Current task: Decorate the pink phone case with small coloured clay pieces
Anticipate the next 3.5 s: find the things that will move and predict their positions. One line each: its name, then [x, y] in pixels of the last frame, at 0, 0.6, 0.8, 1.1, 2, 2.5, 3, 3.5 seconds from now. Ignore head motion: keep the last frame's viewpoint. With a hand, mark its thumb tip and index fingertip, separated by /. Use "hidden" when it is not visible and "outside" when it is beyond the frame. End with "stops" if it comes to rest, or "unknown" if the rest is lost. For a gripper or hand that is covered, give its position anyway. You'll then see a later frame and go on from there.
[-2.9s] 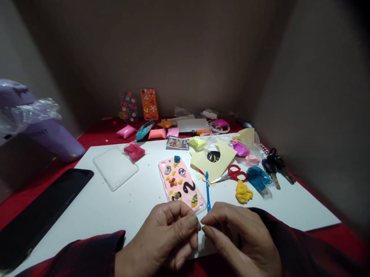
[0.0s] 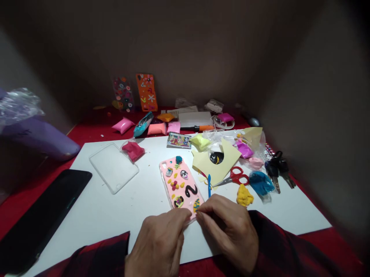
left hand: [182, 225]/[190, 231] [183, 228]/[192, 232] [183, 228]/[193, 231] [183, 229]/[192, 232] [183, 229]/[195, 225] [186, 228]/[196, 213] stops

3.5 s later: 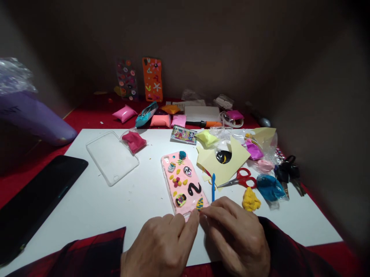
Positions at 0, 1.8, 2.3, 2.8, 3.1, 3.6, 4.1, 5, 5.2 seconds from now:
blue plastic sculpting tool: [213, 192] [222, 195] [232, 211] [237, 222] [241, 219] [235, 212] stops
right hand: [210, 216]/[201, 217] [232, 200]/[222, 198] [248, 225]/[225, 204] [233, 220]/[226, 225] [234, 216]/[241, 228] [227, 206]/[235, 217] [226, 205]/[236, 218] [227, 209]/[236, 220] [228, 208]/[237, 220]

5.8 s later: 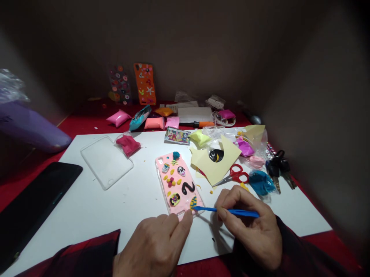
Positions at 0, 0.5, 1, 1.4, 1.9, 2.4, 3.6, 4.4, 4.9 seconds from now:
blue plastic sculpting tool: [225, 211] [224, 219] [221, 229] [221, 228] [225, 225] [225, 225] [224, 227] [235, 191] [251, 184]
left hand: [177, 233]/[194, 214] [177, 230]/[191, 214] [177, 231]/[190, 214] [177, 234]/[191, 217] [175, 231]/[192, 213] [177, 230]/[192, 213] [175, 232]/[190, 215] [151, 183]/[157, 179] [149, 172]/[149, 172]
right hand: [219, 206]/[227, 218] [217, 214]/[226, 227] [218, 222]/[224, 242] [217, 221]/[222, 239] [223, 215]/[229, 234] [221, 217]/[225, 236] [222, 221]/[229, 241] [229, 191]/[222, 189] [231, 191]/[225, 186]

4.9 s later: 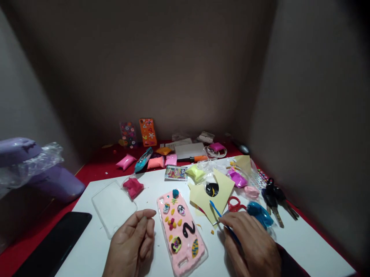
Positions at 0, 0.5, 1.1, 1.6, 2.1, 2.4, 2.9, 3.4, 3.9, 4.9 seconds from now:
blue plastic sculpting tool: [223, 221] [223, 230] [227, 252] stops
teal clay in a clear plastic bag: [260, 215] [260, 215] [254, 214] [273, 214] [215, 209] [210, 215] [211, 233] [208, 237] [217, 219] [246, 192]
left hand: [152, 215]/[153, 215] [155, 217]/[155, 208] [157, 228]/[159, 225] [154, 216]/[156, 217] [159, 209]/[160, 208] [197, 230]/[198, 235] [195, 232]/[207, 237] [199, 249]/[204, 238] [177, 232]/[176, 237] [149, 195]/[151, 200]
right hand: [228, 230]/[222, 224] [231, 225]/[223, 220] [265, 207]/[262, 200] [267, 208]/[269, 195] [222, 217]/[207, 192] [217, 224]/[201, 212] [219, 229]/[204, 231] [216, 232]/[200, 234] [224, 216]/[210, 211] [239, 180]/[241, 185]

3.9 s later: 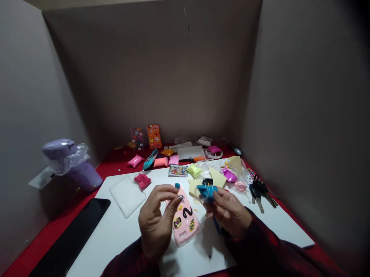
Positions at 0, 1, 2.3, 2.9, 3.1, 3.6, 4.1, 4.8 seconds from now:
teal clay in a clear plastic bag: [206, 194] [233, 183] [236, 192] stops
left hand: [179, 201]/[178, 202] [158, 180]/[160, 185] [190, 205]/[192, 210] [198, 210]/[193, 214] [196, 204]/[191, 209] [196, 206]/[193, 211] [195, 203]/[191, 207] [194, 200]/[191, 208]
right hand: [211, 193]/[203, 193] [228, 174]/[231, 179] [188, 207]/[189, 209] [189, 214]/[195, 212] [192, 202]/[193, 201] [190, 205]/[193, 204] [203, 187]/[204, 192] [230, 179]/[226, 182]

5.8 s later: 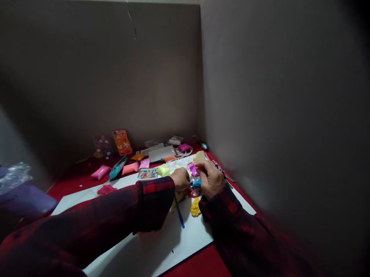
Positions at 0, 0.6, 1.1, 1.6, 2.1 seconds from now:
teal clay in a clear plastic bag: [196, 184] [190, 181] [186, 177] [187, 177] [196, 174]
left hand: [196, 184]/[193, 185] [192, 172]/[190, 172] [187, 164]/[185, 164] [189, 169]/[189, 172] [161, 168]/[152, 179]
right hand: [200, 170]/[195, 169] [194, 173]/[189, 176] [188, 178]/[188, 168] [186, 182]/[185, 170] [195, 171]/[197, 165]

